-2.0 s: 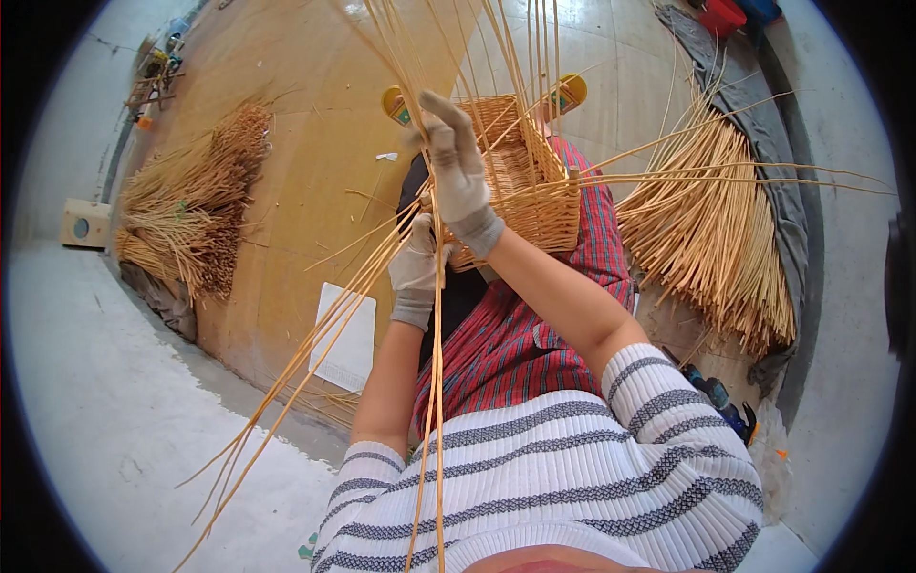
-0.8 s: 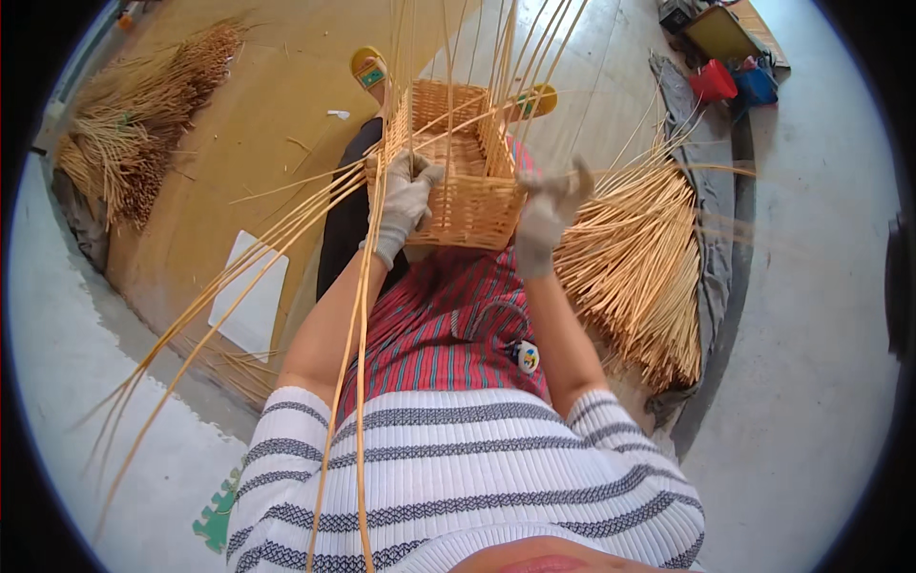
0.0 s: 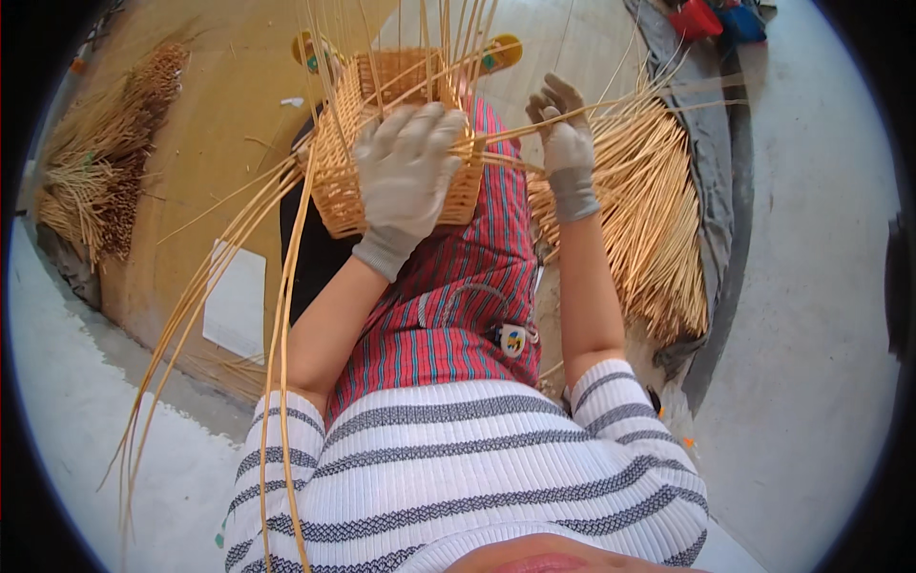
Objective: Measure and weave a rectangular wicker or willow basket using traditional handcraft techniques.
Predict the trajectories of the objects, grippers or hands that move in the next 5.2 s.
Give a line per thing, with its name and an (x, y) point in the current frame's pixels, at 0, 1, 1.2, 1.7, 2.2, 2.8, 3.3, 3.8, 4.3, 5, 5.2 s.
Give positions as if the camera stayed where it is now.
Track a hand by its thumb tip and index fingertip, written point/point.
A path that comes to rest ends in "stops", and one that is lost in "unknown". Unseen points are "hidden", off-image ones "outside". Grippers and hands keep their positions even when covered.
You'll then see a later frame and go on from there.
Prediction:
rectangular wicker basket: (401, 143) (404, 141) (401, 139) (398, 140) (379, 140) (380, 136) (393, 152) (394, 134) (402, 135) (406, 138) (405, 143)
left hand: (455, 164)/(450, 114) (462, 190)/(483, 143) (467, 186)/(480, 139) (497, 87)/(492, 61) (282, 217)/(274, 211) (251, 206)/(268, 181) (334, 154)/(329, 137) (339, 176)/(306, 159) (413, 139)/(409, 152) (312, 183)/(309, 171) (342, 202)/(311, 172)
right hand: (544, 115)/(550, 89) (600, 125)/(597, 109) (418, 214)/(404, 188) (461, 155)/(489, 142) (442, 140)/(457, 112) (464, 112)/(444, 111) (356, 60)/(338, 47) (513, 159)/(512, 146) (466, 76)/(471, 30) (332, 137)/(369, 104) (325, 82)/(395, 98)

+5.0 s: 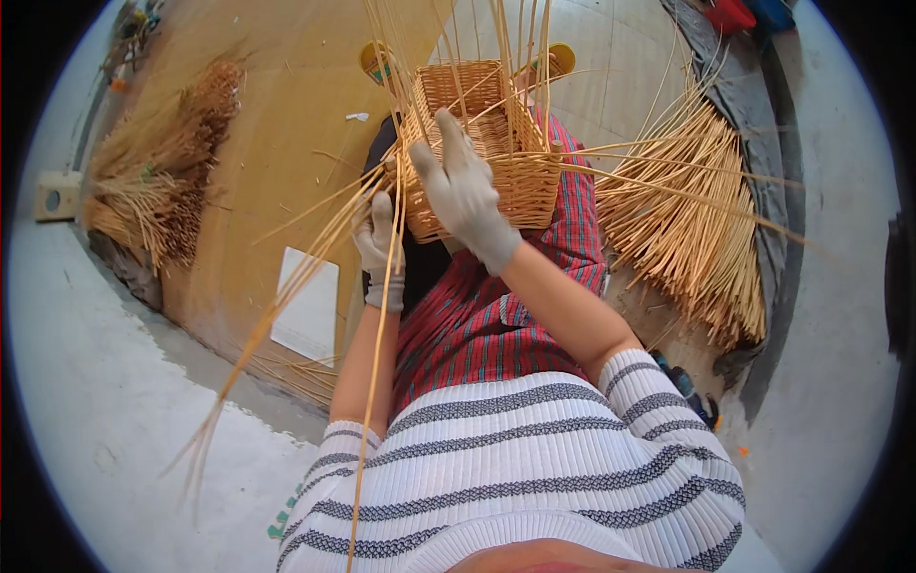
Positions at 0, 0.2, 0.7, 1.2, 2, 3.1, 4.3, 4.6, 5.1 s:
rectangular wicker basket: (479, 150) (478, 155) (483, 157) (460, 151) (479, 152) (468, 160) (475, 154) stops
left hand: (392, 193)/(388, 182) (422, 211)/(390, 182) (418, 212)/(387, 179) (427, 203)/(416, 180) (470, 141)/(467, 119) (559, 190)/(541, 117) (450, 139)/(451, 129) (457, 126)/(460, 117) (514, 185)/(524, 167)
right hand: (412, 149)/(443, 119) (396, 98)/(463, 112) (382, 88)/(389, 68) (545, 144)/(531, 132) (598, 169)/(599, 165) (587, 142)/(590, 136) (525, 165)/(558, 126) (535, 158)/(561, 132) (550, 138)/(567, 135)

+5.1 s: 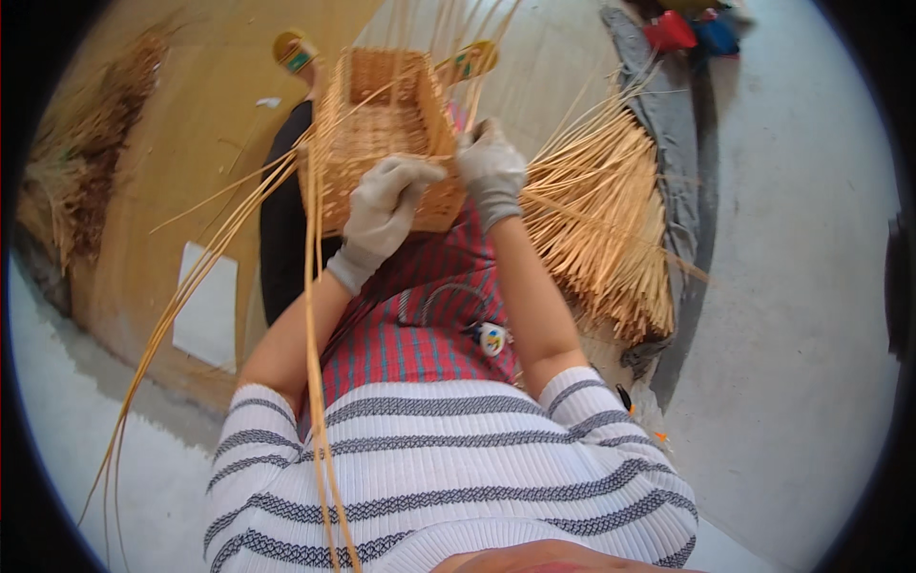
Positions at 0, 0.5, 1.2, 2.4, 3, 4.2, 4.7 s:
left hand: (422, 182)/(434, 163) (291, 220)/(287, 202) (314, 177)/(305, 162) (327, 157)/(304, 148) (334, 158)/(306, 152) (346, 183)/(312, 158) (369, 175)/(346, 129)
right hand: (463, 134)/(481, 133) (302, 281)/(281, 259) (418, 181)/(409, 180) (347, 103)/(359, 57) (327, 83)/(314, 18) (472, 157)/(463, 145) (487, 154)/(491, 147)

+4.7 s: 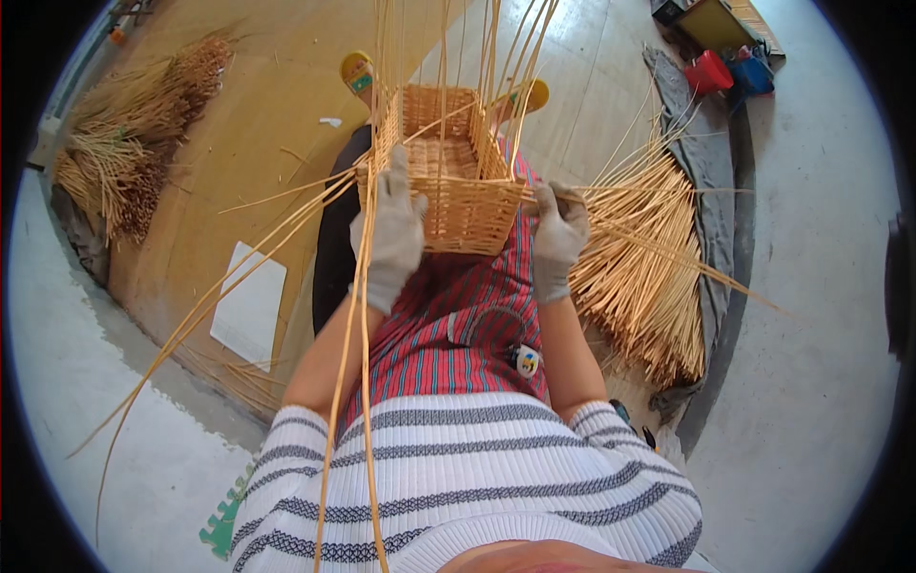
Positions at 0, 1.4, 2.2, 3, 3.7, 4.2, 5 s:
left hand: (429, 198)/(411, 153) (393, 225)/(388, 202) (463, 216)/(483, 171) (375, 214)/(346, 182) (396, 169)/(378, 157) (458, 213)/(463, 169) (407, 253)/(425, 189)
right hand: (536, 188)/(540, 182) (485, 193)/(471, 187) (545, 169)/(558, 146) (342, 276)/(333, 259) (489, 137)/(489, 111) (522, 123)/(526, 95) (431, 200)/(419, 162)

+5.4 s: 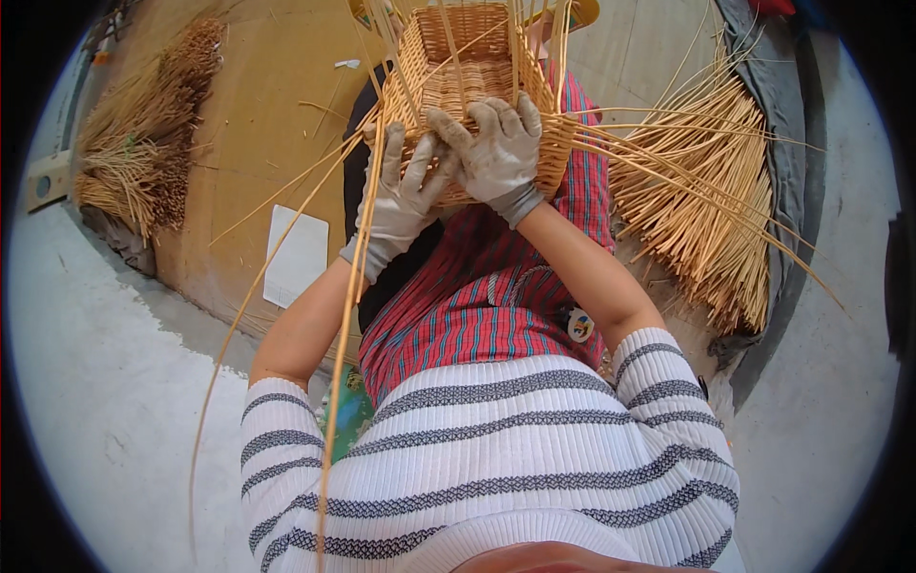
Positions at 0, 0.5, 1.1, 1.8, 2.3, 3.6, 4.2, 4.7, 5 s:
rectangular wicker basket: (472, 103) (478, 117) (483, 119) (473, 114) (470, 117) (473, 109) (468, 116) (449, 119) (464, 109)
left hand: (439, 210)/(453, 153) (420, 175)/(384, 137) (404, 166)/(371, 131) (459, 168)/(429, 104) (532, 161)/(528, 93) (522, 151)/(543, 110) (387, 159)/(372, 153) (400, 134)/(372, 122) (423, 137)/(401, 113)
right hand: (453, 152)/(431, 111) (389, 93)/(435, 36) (371, 50)/(381, 25) (455, 14)/outside (603, 95)/(609, 75) (559, 164)/(584, 114) (417, 224)/(403, 205) (402, 236)/(386, 217) (508, 128)/(504, 120)

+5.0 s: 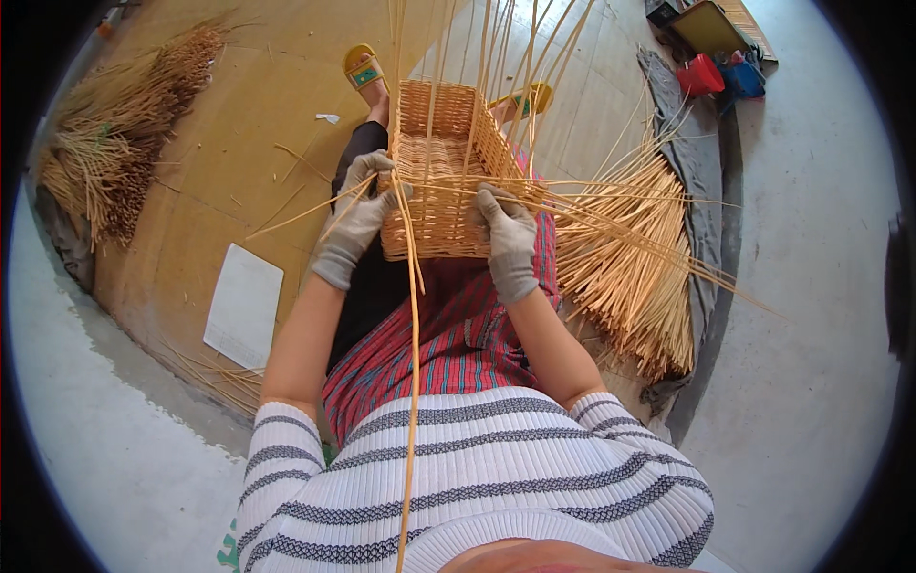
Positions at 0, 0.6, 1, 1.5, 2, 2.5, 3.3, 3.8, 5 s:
left hand: (412, 191)/(393, 167) (460, 212)/(451, 175) (468, 226)/(477, 187) (406, 196)/(384, 171) (361, 195)/(361, 183) (380, 140)/(380, 135) (419, 202)/(436, 161) (437, 200)/(455, 166) (421, 174)/(405, 164)
right hand: (486, 192)/(481, 186) (526, 169)/(530, 155) (510, 232)/(516, 208) (398, 323)/(398, 305) (342, 401)/(304, 402) (372, 79)/(372, 31) (517, 172)/(512, 162) (506, 196)/(510, 171) (471, 150)/(474, 135)

